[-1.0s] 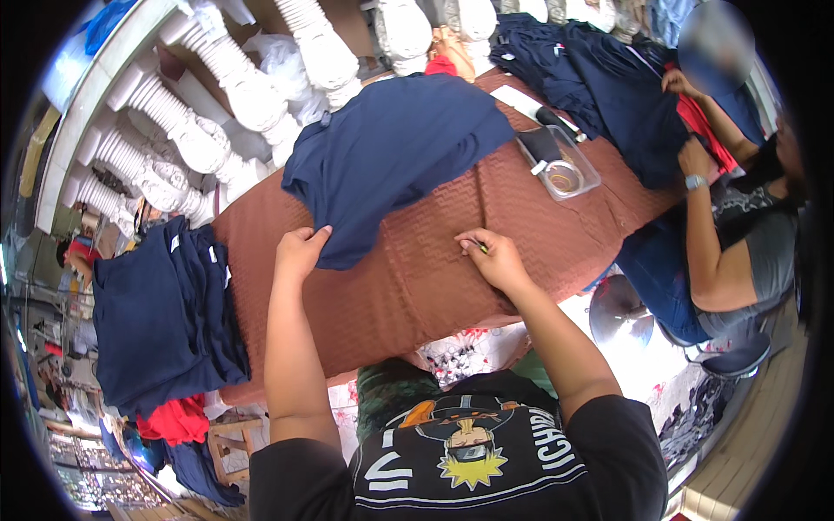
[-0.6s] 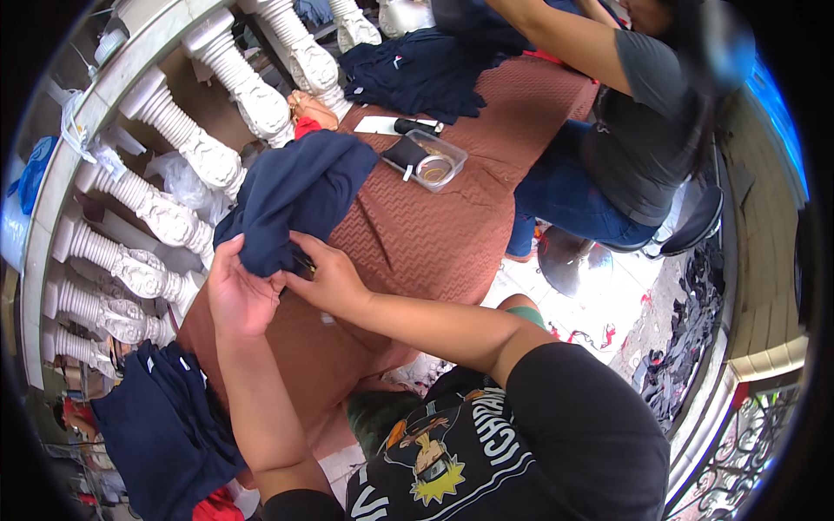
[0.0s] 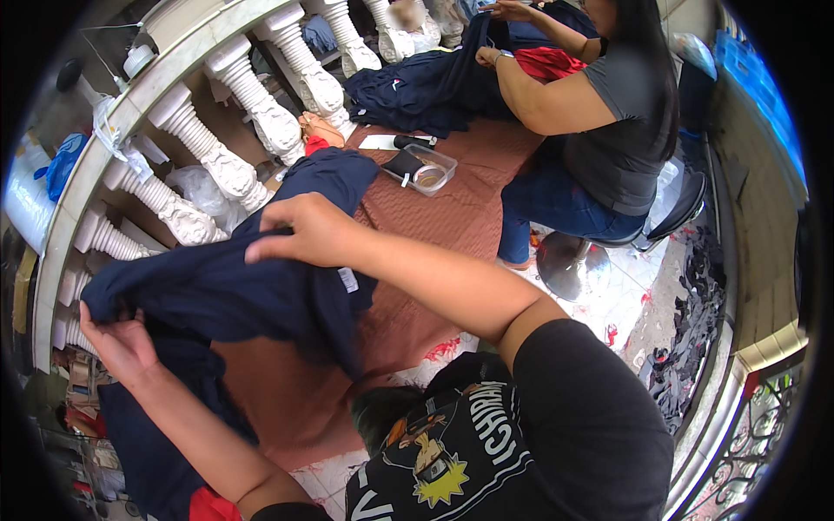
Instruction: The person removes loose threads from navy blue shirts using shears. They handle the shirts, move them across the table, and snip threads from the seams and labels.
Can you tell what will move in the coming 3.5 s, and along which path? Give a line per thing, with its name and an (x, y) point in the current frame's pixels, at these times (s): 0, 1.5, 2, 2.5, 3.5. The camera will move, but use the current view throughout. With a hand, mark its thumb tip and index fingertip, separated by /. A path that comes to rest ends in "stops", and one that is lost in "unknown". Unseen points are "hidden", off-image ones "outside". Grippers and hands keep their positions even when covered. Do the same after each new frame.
navy blue shirt: (274, 274) (345, 294) (347, 292) (345, 308) (336, 320)
small thread shears: hidden (446, 199) (445, 204) (431, 222) (392, 295)
left hand: (87, 300)/(95, 283) (544, 380)/(556, 353) (412, 301)/(410, 291) (294, 299)/(295, 295) (387, 313)/(378, 306)
right hand: (266, 260)/(274, 238) (449, 200)/(443, 197) (434, 227)/(443, 224) (415, 235)/(423, 232) (392, 299)/(392, 294)

